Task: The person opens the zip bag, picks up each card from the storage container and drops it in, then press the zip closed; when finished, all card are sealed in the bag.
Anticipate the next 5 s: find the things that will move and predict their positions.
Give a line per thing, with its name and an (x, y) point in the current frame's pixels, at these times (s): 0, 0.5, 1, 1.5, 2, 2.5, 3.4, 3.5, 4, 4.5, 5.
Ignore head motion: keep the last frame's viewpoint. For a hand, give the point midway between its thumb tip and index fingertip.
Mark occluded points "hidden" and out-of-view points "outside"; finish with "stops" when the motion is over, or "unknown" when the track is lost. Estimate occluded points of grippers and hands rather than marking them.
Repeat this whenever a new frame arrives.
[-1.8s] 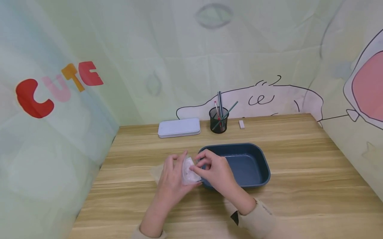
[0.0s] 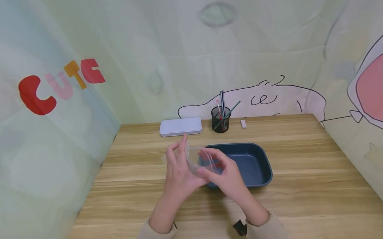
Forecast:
clear plastic zip bag: (196, 164) (212, 173) (214, 175) (214, 174) (212, 172) (210, 170) (202, 172) (201, 173) (187, 180) (178, 167) (177, 167)
white card packet: hidden (216, 183) (219, 185) (219, 183) (218, 180) (218, 178) (211, 181) (210, 183) (195, 192) (186, 179) (184, 174)
left hand: (193, 154) (198, 156) (205, 157) (206, 158) (201, 157) (189, 156) (174, 160) (172, 159) (165, 156) (150, 144) (151, 143)
right hand: (194, 158) (208, 155) (209, 158) (208, 159) (212, 157) (221, 155) (219, 158) (216, 158) (199, 159) (191, 188) (190, 182)

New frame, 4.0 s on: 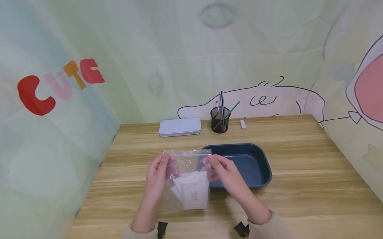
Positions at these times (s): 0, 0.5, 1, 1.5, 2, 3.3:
clear plastic zip bag: (187, 181) (177, 168) (176, 168) (174, 169) (175, 172) (176, 176)
white card packet: (194, 193) (185, 179) (184, 174) (182, 175) (182, 179) (182, 183)
left hand: (165, 156) (150, 145) (150, 143) (155, 147) (158, 152) (159, 158)
right hand: (198, 159) (190, 188) (189, 182) (184, 184) (185, 188) (189, 196)

